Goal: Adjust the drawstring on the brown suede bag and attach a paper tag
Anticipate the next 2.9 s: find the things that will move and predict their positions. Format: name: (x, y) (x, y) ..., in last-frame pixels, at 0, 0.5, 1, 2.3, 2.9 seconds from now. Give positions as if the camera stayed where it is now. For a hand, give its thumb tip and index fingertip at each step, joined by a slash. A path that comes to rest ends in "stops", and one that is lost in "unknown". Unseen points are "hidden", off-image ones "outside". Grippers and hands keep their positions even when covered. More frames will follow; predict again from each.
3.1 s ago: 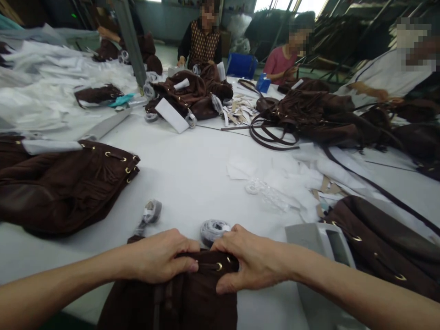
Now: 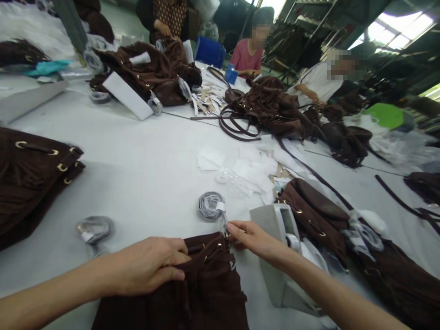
brown suede drawstring bag: (179, 298) (173, 302) (171, 300) (155, 314) (162, 318)
left hand: (186, 276)/(185, 286) (200, 251)/(189, 262) (154, 245)/(140, 261) (172, 249)/(176, 251) (193, 256)/(181, 264)
right hand: (228, 224)/(225, 237) (204, 242)/(199, 237) (197, 239)/(199, 235) (188, 269)/(198, 274) (184, 270)/(182, 295)

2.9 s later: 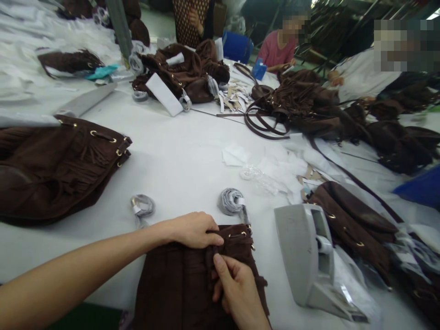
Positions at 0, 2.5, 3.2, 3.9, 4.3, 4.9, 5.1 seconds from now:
brown suede drawstring bag: (196, 286) (198, 252) (200, 277) stops
left hand: (223, 240)/(210, 245) (212, 251)/(204, 238) (185, 239)/(186, 244) (185, 231)/(174, 243) (176, 233)/(166, 244) (155, 241)/(146, 250) (154, 238)/(148, 243)
right hand: (215, 250)/(211, 273) (235, 219)/(239, 217) (238, 221)/(245, 223) stops

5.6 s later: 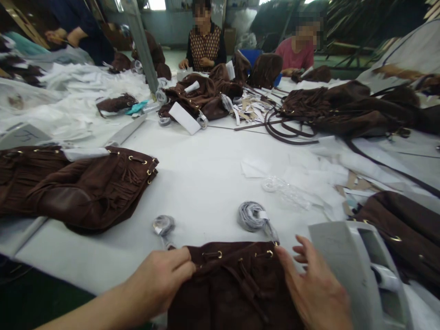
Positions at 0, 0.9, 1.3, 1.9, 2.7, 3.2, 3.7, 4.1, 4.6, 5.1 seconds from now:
brown suede drawstring bag: (227, 298) (225, 298) (224, 300) (221, 291) (230, 300) (225, 277) (232, 282) (232, 281) (235, 285) (233, 271)
left hand: (187, 273)/(194, 275) (184, 260)/(179, 264) (180, 263)/(180, 268) (184, 257)/(195, 257) (214, 255)/(216, 259) (215, 243)/(224, 243) (244, 268)/(252, 276) (257, 256)/(258, 246) (252, 272)/(265, 277) (241, 256)/(256, 265)
right hand: (281, 243)/(291, 236) (211, 252)/(209, 255) (205, 266)/(213, 259) (236, 249)/(230, 253) (246, 263)/(252, 262) (272, 224)/(266, 224) (272, 244)/(263, 237) (288, 250)/(274, 234) (286, 278)/(283, 275) (271, 251)/(278, 270)

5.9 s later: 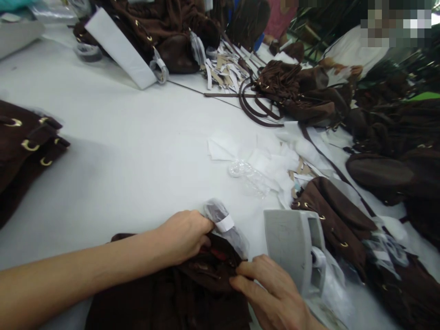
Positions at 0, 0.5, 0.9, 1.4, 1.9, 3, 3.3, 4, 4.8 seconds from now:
brown suede drawstring bag: (172, 295) (174, 297) (181, 310) (181, 322) outside (176, 318) (179, 326) outside outside
left hand: (205, 236)/(209, 236) (226, 255)/(228, 261) (227, 259)/(227, 252) (237, 287)/(223, 290) (209, 281)/(222, 263) (199, 254)/(184, 268) (180, 295)/(163, 305) (186, 257)/(185, 258) (187, 242)/(189, 237)
right hand: (248, 280)/(232, 283) (250, 243)/(234, 245) (245, 240)/(237, 255) (243, 232)/(238, 254) (255, 249)/(237, 236) (237, 231)/(231, 220) (229, 231)/(229, 217) (232, 276)/(218, 269) (175, 317)/(174, 292)

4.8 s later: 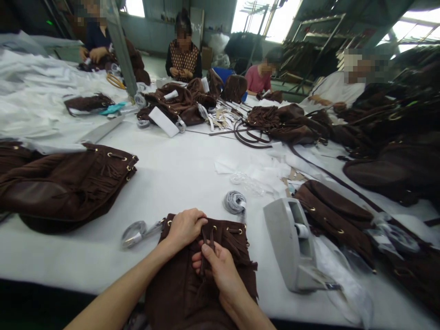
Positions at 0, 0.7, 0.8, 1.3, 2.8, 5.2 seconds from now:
brown suede drawstring bag: (201, 275) (205, 277) (207, 281) (209, 308) (208, 311) (212, 253)
left hand: (205, 218)/(206, 219) (202, 216)/(205, 210) (196, 221)/(198, 216) (214, 267)/(213, 275) (210, 269)/(216, 277) unknown
right hand: (201, 241)/(199, 243) (215, 250)/(213, 250) (219, 254)/(216, 253) (204, 280)/(205, 288) (214, 283)/(211, 296) (235, 184)/(230, 175)

